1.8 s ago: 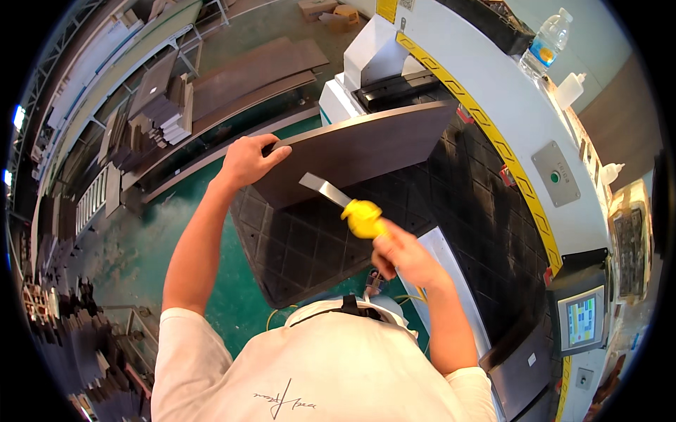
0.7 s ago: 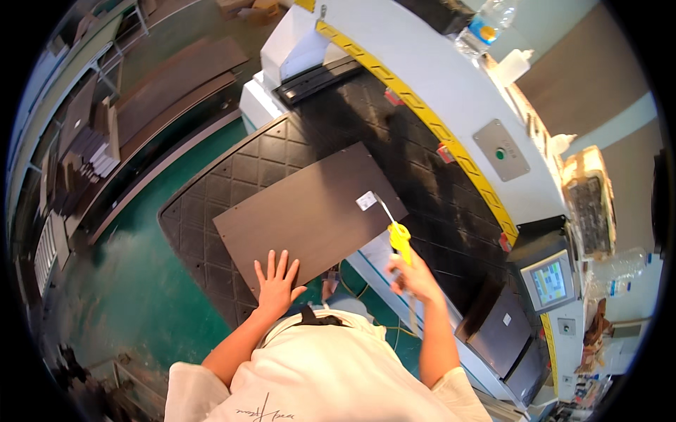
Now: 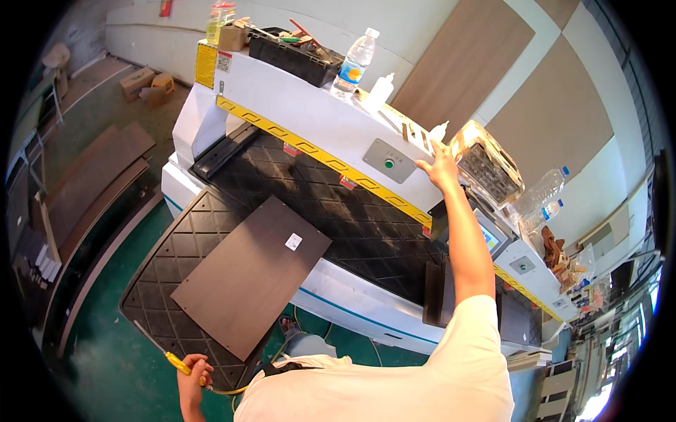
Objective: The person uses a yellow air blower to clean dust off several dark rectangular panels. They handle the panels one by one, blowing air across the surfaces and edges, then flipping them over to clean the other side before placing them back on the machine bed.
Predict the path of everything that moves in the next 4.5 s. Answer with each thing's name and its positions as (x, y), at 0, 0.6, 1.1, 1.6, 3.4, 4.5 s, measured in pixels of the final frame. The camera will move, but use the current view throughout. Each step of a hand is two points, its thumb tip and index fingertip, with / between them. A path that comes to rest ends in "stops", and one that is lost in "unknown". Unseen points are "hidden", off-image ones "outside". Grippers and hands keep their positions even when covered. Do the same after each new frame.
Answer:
dark brown rectangular panel with white label: (251, 274) (251, 274) (255, 270) (252, 282) (250, 288) (247, 270)
yellow air blower gun: (177, 363) (203, 376) (216, 361) (217, 358) (202, 364) (236, 287)
small flat scraper blade: hidden hidden (221, 282) (281, 201) hidden (353, 247)
left hand: (198, 357)/(201, 358) (217, 375)/(214, 370) (237, 356)/(226, 365) (237, 353)/(224, 362) (220, 355)/(220, 368) (262, 278)/(264, 286)
right hand: (425, 155)/(436, 141) (290, 216)/(288, 219) (229, 276)/(228, 275) (283, 203)/(285, 202) (331, 245)/(330, 246) (361, 246)/(361, 242)

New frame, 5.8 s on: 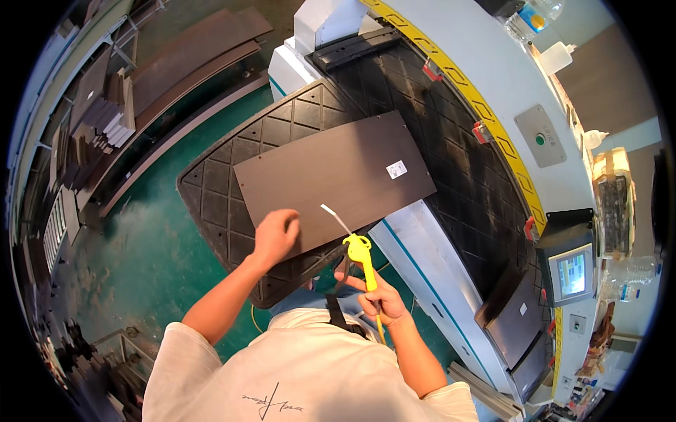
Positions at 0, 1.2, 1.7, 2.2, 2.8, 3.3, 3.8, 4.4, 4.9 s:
dark brown rectangular panel with white label: (333, 181) (347, 193) (300, 168) (311, 186) (307, 185) (308, 177) (306, 182) stops
yellow air blower gun: (360, 253) (453, 259) (366, 285) (368, 252) (375, 255) (436, 249) (294, 231) (196, 282) (165, 280)
small flat scraper blade: hidden (580, 144) (580, 144) (580, 144) (580, 144) (580, 144) (580, 144) (346, 183) (261, 160)
left hand: (298, 226)/(296, 215) (322, 269)/(343, 231) (242, 146)/(232, 142) (234, 189)/(219, 172) (239, 215)/(227, 198) (299, 226)/(292, 202) (323, 239)/(324, 239) (211, 278)/(211, 274) (169, 271)/(171, 269)
right hand: (370, 294)/(356, 258) (457, 278)/(438, 283) (377, 300)/(372, 304) (376, 270)/(370, 272) (384, 279)/(388, 277) (435, 268)/(430, 262) (568, 174)/(579, 166) (342, 166)/(346, 162) (265, 161)/(270, 163)

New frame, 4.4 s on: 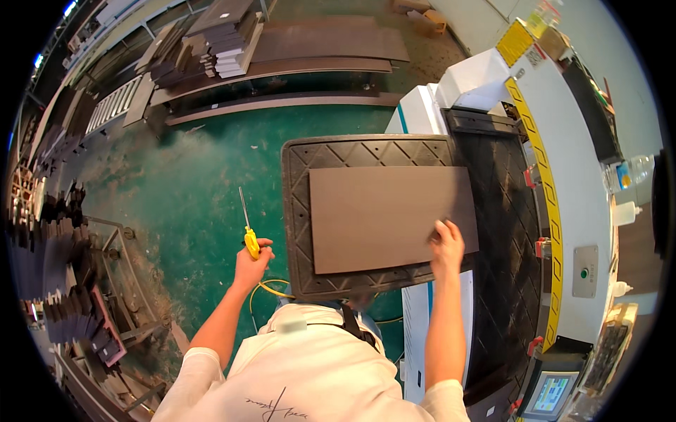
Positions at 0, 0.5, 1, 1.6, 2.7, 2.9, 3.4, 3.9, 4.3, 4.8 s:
dark brown rectangular panel with white label: (391, 216) (391, 216) (391, 216) (391, 216) (391, 216) (391, 216) (403, 227) (431, 243) (405, 181) (427, 302)
yellow air blower gun: (251, 243) (215, 221) (230, 236) (258, 250) (445, 281) (425, 299) (411, 365) (411, 358) (402, 360) (371, 357)
small flat scraper blade: (434, 236) (372, 176) (375, 197) (377, 223) (611, 290) (611, 290) (611, 290) (611, 290) hidden hidden
left hand: (268, 248)/(269, 244) (224, 216)/(227, 216) (232, 239)/(229, 227) (264, 258)/(247, 254) (458, 287)/(451, 291) (418, 309)/(414, 297) (384, 300)/(398, 261) (358, 280)/(399, 259) (408, 163)/(389, 147) (437, 270)/(425, 249)
right hand: (438, 221)/(441, 218) (374, 179)/(377, 183) (341, 174)/(342, 178) (376, 230)/(379, 232) (456, 320)/(478, 287) (417, 315)/(410, 301) (409, 379)/(398, 370) (409, 375)/(397, 363) (390, 360)/(397, 349) (364, 348)/(368, 336)

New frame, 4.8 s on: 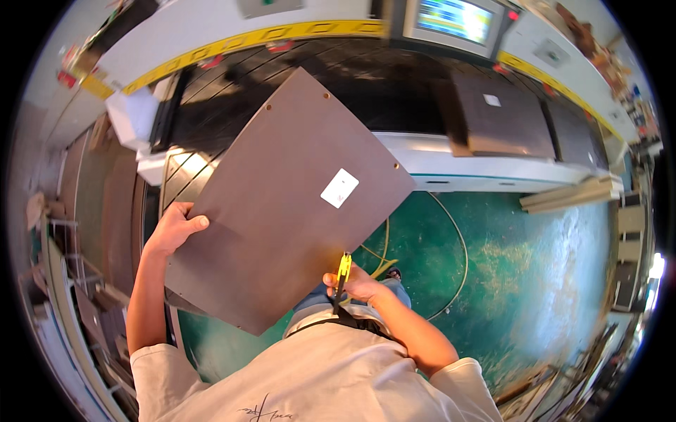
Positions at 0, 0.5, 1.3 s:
dark brown rectangular panel with white label: (287, 200) (488, 223) (584, 149)
yellow air blower gun: (344, 269) (494, 278) (594, 179)
left hand: (208, 218)/(208, 217) (474, 172)/(463, 166) (563, 150)/(552, 150)
right hand: (320, 281)/(320, 268) (477, 275)/(482, 267) (586, 175)/(584, 173)

